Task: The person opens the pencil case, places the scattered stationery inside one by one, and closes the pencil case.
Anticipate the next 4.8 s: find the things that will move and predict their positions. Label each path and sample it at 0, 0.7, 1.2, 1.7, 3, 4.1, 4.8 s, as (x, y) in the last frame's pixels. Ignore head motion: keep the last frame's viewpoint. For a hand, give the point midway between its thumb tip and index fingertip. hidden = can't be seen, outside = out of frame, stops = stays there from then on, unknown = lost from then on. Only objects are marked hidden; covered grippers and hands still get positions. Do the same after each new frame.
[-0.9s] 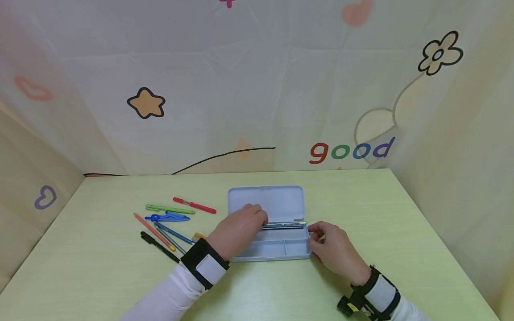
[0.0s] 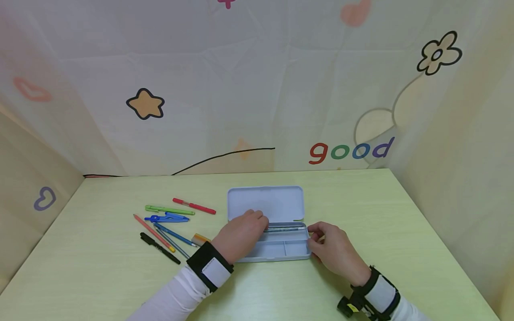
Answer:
left hand: (266, 226) (266, 227) (266, 227) (266, 227) (263, 225) (215, 225) (178, 231)

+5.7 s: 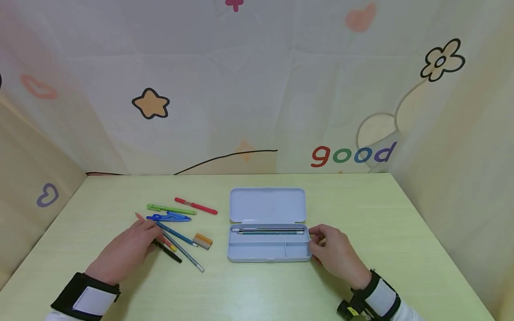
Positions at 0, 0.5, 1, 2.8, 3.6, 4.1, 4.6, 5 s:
black pen: (161, 247) (161, 247) (160, 249) (181, 239) (198, 230) (211, 223) (224, 219) (236, 216)
left hand: (170, 240) (172, 243) (169, 242) (183, 238) (197, 229) (210, 223) (221, 217) (231, 215)

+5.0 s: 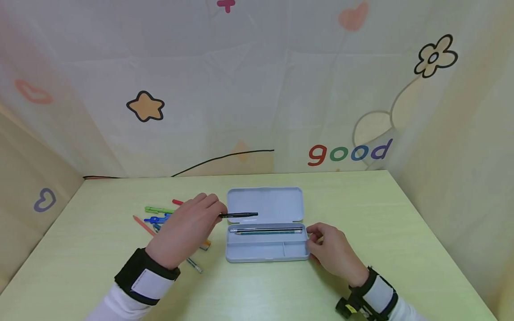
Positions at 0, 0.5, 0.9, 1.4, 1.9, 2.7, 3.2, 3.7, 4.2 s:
black pen: (230, 216) (245, 214) (255, 215) (266, 220) (270, 226) (273, 232) stops
left hand: (228, 216) (242, 215) (251, 216) (263, 218) (266, 222) (271, 227) stops

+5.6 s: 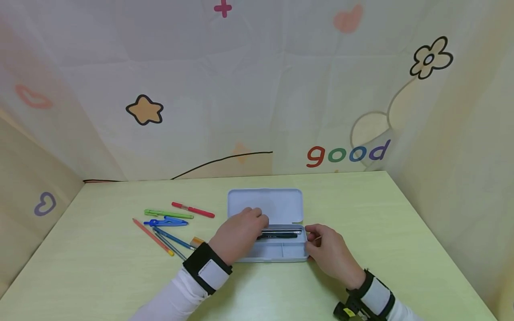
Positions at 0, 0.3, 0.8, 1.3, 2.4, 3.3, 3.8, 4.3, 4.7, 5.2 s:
orange pencil with yellow end: (153, 236) (153, 236) (153, 236) (153, 236) (155, 242) (153, 246) (150, 245) (150, 242) (155, 240) (165, 237)
left hand: (264, 227) (253, 223) (234, 224) (205, 226) (167, 236) (168, 241) (165, 241) (166, 240) (170, 239) (177, 236)

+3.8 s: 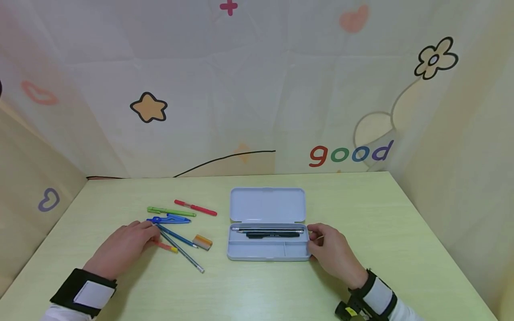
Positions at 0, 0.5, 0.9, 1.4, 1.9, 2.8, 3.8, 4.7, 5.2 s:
orange pencil with yellow end: (155, 243) (155, 239) (161, 238) (171, 235) (184, 229) (209, 221) (242, 220) (263, 225) (272, 229)
left hand: (168, 239) (169, 238) (173, 237) (180, 234) (192, 229) (214, 220) (242, 219) (264, 223) (274, 226)

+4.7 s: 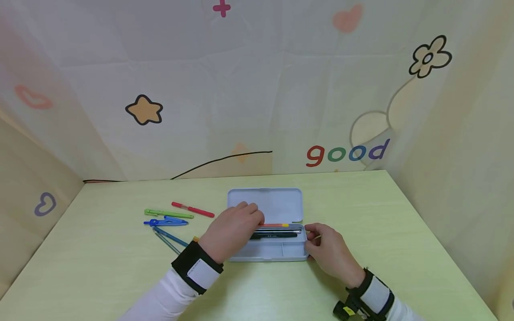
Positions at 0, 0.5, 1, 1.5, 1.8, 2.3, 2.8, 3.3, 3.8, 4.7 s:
orange pencil with yellow end: (259, 226) (268, 230) (272, 232) (272, 235) (273, 237) (272, 238) (273, 238) (273, 238) (268, 239) (268, 239)
left hand: (262, 224) (271, 227) (276, 229) (276, 232) (278, 233) (278, 233) (279, 233) (280, 233) (272, 228) (243, 221)

